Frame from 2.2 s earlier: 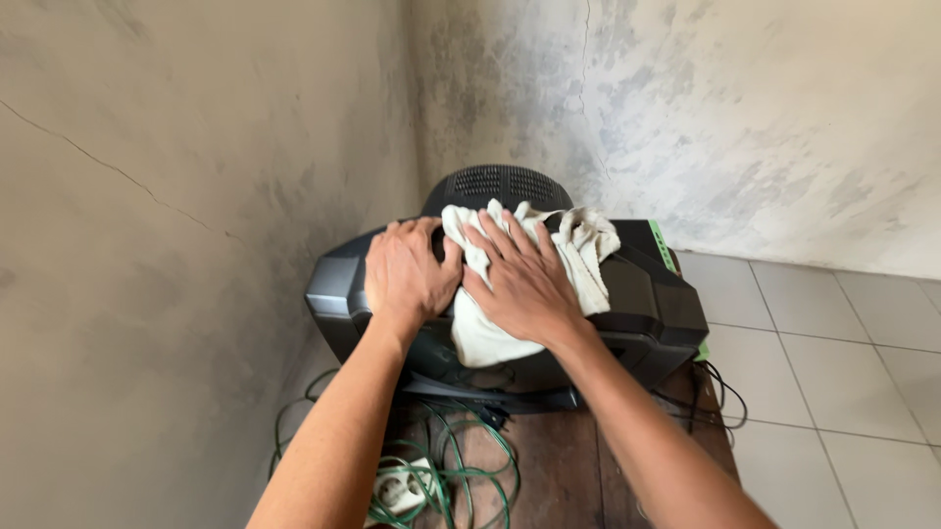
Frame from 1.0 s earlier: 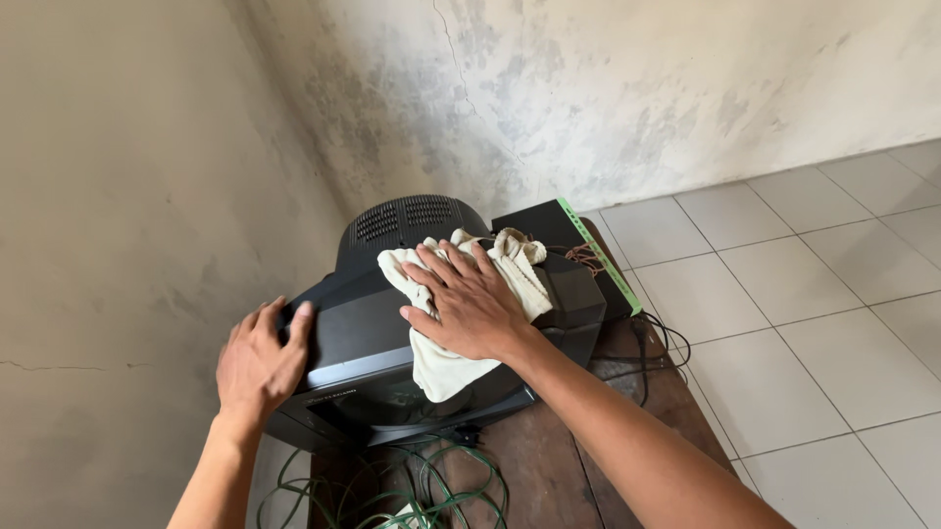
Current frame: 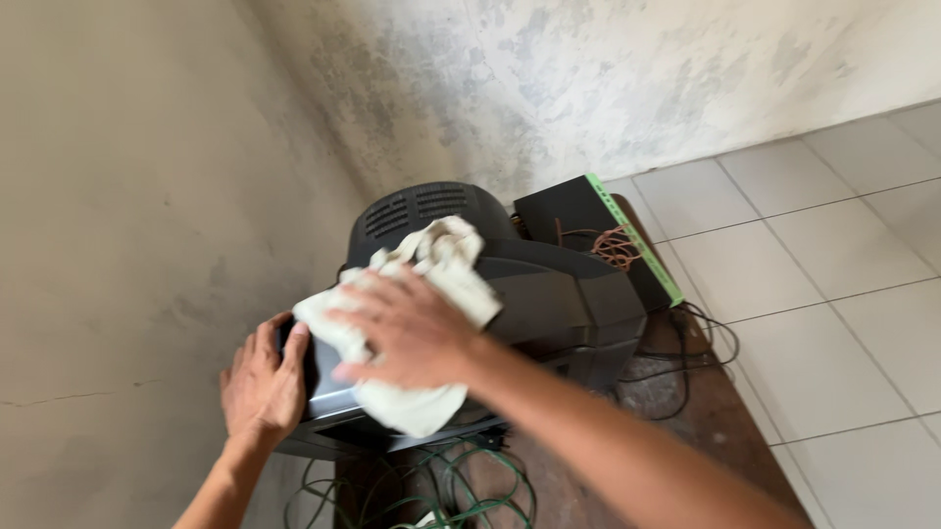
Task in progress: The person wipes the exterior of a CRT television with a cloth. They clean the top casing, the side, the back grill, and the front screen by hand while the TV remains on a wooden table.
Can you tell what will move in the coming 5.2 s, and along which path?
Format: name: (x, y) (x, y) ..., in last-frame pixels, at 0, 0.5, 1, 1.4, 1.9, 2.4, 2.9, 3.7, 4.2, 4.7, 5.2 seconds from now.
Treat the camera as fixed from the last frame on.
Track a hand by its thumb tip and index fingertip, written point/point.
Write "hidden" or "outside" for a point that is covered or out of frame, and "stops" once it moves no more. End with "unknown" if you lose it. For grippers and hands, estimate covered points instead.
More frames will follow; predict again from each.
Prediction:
white cleaning cloth: (409, 323) (390, 322) (467, 316) (402, 323) (459, 316) (363, 340) (430, 317) (374, 329) (438, 321) (377, 336) (440, 340)
left hand: (302, 329)/(287, 317) (289, 328)/(282, 315) (285, 326)/(276, 317) (288, 326)/(279, 317) (284, 328)/(278, 321) (264, 327)/(271, 328) (268, 331)/(269, 332) (284, 323)/(282, 320) (263, 348)/(266, 343) (287, 338)/(290, 328) (290, 350)/(288, 328)
right hand: (344, 370)/(339, 297) (313, 350)/(324, 286) (398, 322)/(400, 263) (322, 350)/(333, 284) (395, 351)/(380, 282) (296, 381)/(292, 324) (368, 336)/(362, 284) (306, 367)/(297, 313) (355, 348)/(364, 286) (305, 357)/(313, 312) (372, 340)/(383, 287)

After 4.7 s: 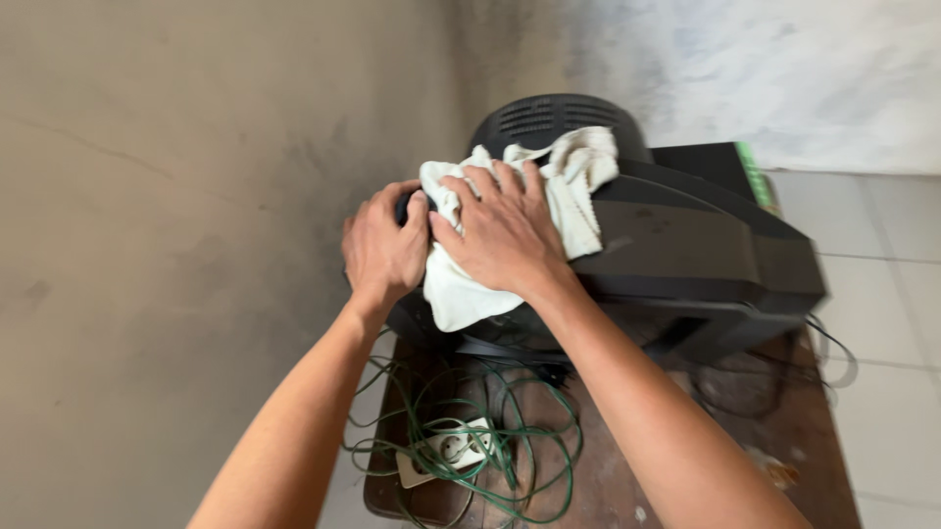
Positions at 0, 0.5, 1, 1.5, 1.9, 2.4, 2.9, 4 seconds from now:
white cleaning cloth: (509, 223) (586, 247) (509, 239) (517, 224) (488, 227) (565, 228) (562, 221) (520, 205)
left hand: (421, 195)/(418, 187) (417, 208)/(413, 188) (374, 180)/(377, 192) (385, 182)/(389, 207) (391, 184)/(388, 209) (379, 181)/(384, 210) (382, 183)/(387, 215) (398, 180)/(381, 197)
right hand: (436, 219)/(449, 178) (514, 224)/(537, 174) (432, 217)/(470, 166) (446, 204)/(471, 166) (408, 215)/(447, 195) (492, 196)/(524, 152) (535, 166)/(550, 149) (516, 167)/(517, 148)

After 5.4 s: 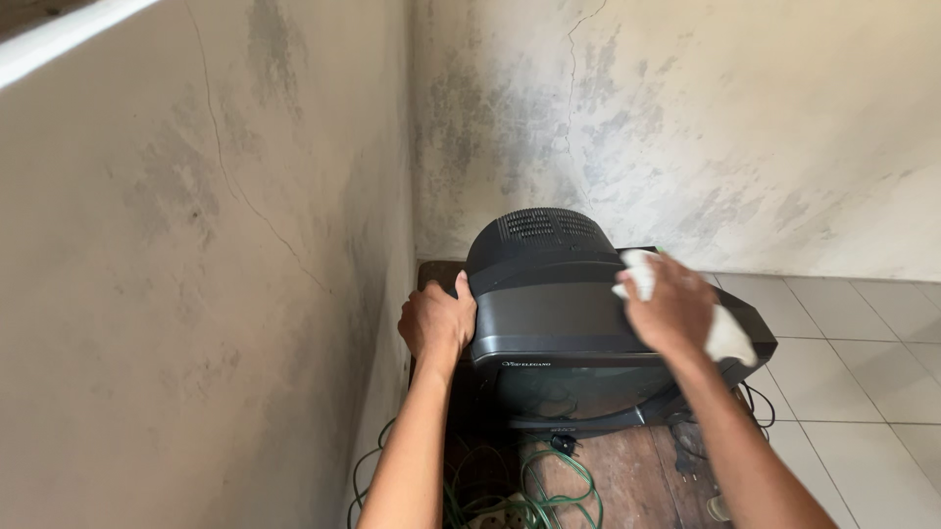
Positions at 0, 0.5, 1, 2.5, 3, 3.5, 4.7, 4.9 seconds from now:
white cleaning cloth: (681, 306) (588, 312) (630, 318) (684, 308) (677, 319) (680, 307) (654, 306) (671, 303)
left hand: (463, 275)/(441, 301) (469, 281)/(449, 298) (512, 310)/(487, 277) (658, 295)/(634, 265) (645, 298)/(622, 271) (650, 286)/(628, 265) (604, 294)/(581, 259) (596, 283)/(576, 256)
right hand: (625, 277)/(646, 259) (528, 309)/(534, 271) (565, 302)/(588, 270) (653, 307)/(680, 277) (644, 300)/(668, 273) (650, 298)/(659, 263) (612, 307)/(624, 271) (625, 293)/(643, 266)

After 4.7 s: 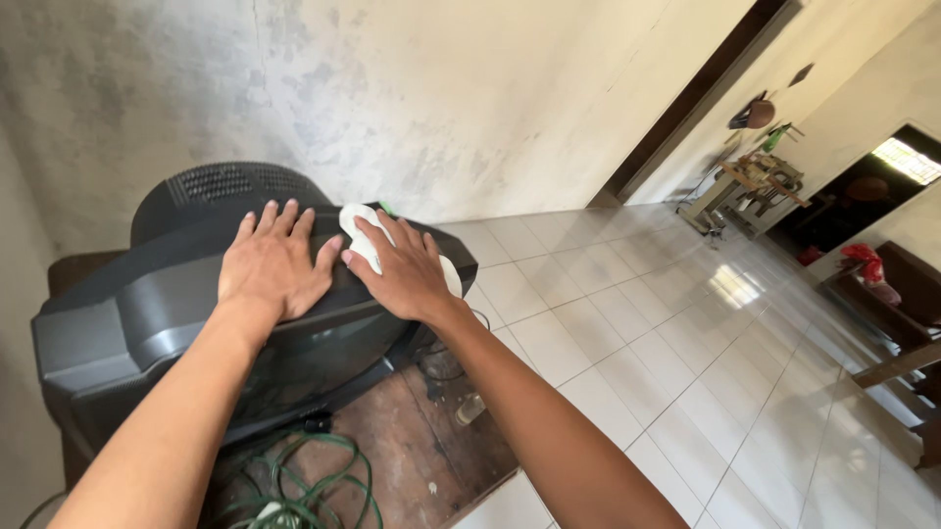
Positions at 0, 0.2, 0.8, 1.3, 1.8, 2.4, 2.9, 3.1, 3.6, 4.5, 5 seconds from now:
white cleaning cloth: (394, 250) (410, 244) (416, 238) (413, 248) (397, 239) (364, 225) (428, 219) (422, 224) (387, 213) (381, 218) (384, 231)
left hand: (338, 243)/(307, 206) (327, 231)/(300, 203) (311, 230)/(284, 209) (286, 221)/(224, 203) (292, 217)/(234, 201) (290, 215)/(230, 201) (255, 208)/(233, 207) (253, 209)/(234, 209) (275, 221)/(235, 229) (261, 225)/(209, 214) (235, 221)/(215, 214)
right hand: (350, 257)/(359, 217) (363, 240)/(380, 210) (352, 235)/(369, 201) (366, 271)/(350, 221) (356, 253)/(338, 204) (310, 242)/(299, 198) (377, 232)/(365, 191) (370, 239)/(360, 194) (324, 239)/(315, 191) (324, 244)/(317, 200) (320, 259)/(310, 210)

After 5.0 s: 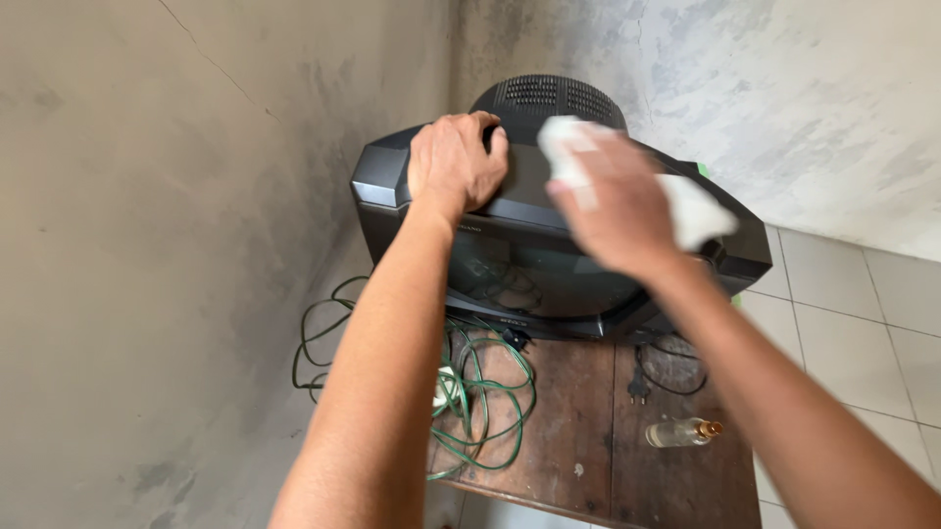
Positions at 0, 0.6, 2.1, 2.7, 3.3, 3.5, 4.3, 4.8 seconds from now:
white cleaning cloth: (632, 185) (597, 184) (627, 176) (607, 245) (576, 232) (570, 241) (579, 239) (595, 248)
left hand: (502, 133)/(494, 126) (495, 129)/(491, 123) (455, 113)/(447, 124) (467, 182)/(444, 153) (482, 211)/(465, 176) (478, 213)/(459, 181) (474, 207)/(443, 172) (461, 198)/(423, 164)
right hand: (555, 190)/(569, 143) (529, 192)/(535, 148) (546, 159)/(567, 129) (516, 243)/(539, 216) (500, 239)/(520, 214) (499, 252)/(517, 226) (521, 236)/(529, 210) (544, 245)/(578, 222)

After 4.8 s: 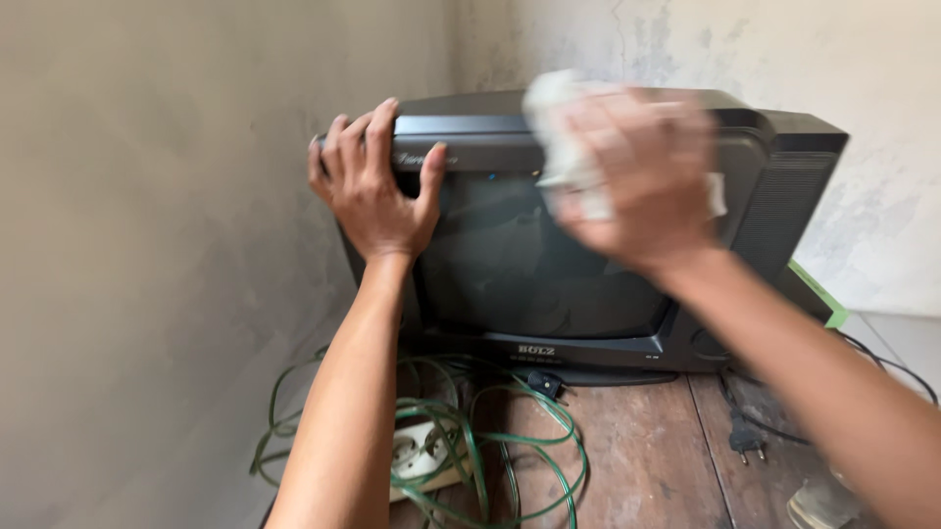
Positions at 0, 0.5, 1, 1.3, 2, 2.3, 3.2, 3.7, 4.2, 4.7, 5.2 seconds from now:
white cleaning cloth: (615, 154) (520, 142) (630, 138) (638, 136) (620, 150) (660, 149) (687, 151) (444, 159) (545, 207) (500, 308) (505, 242)
left hand: (440, 148)/(389, 108) (428, 154)/(366, 102) (410, 151)/(375, 101) (410, 153)/(367, 104) (393, 163)/(359, 113) (394, 162)/(359, 111) (403, 159)/(368, 107) (404, 165)/(371, 107) (405, 158)/(369, 108) (408, 160)/(373, 108) (408, 153)/(373, 120)
right hand: (550, 182)/(581, 114) (461, 135)/(487, 99) (576, 148)/(605, 99) (600, 140)/(630, 104) (577, 170)/(597, 116) (643, 158)/(658, 120) (665, 164)/(684, 116) (444, 227)/(406, 159) (527, 251)/(507, 188) (508, 328)/(463, 308) (512, 274)/(473, 226)

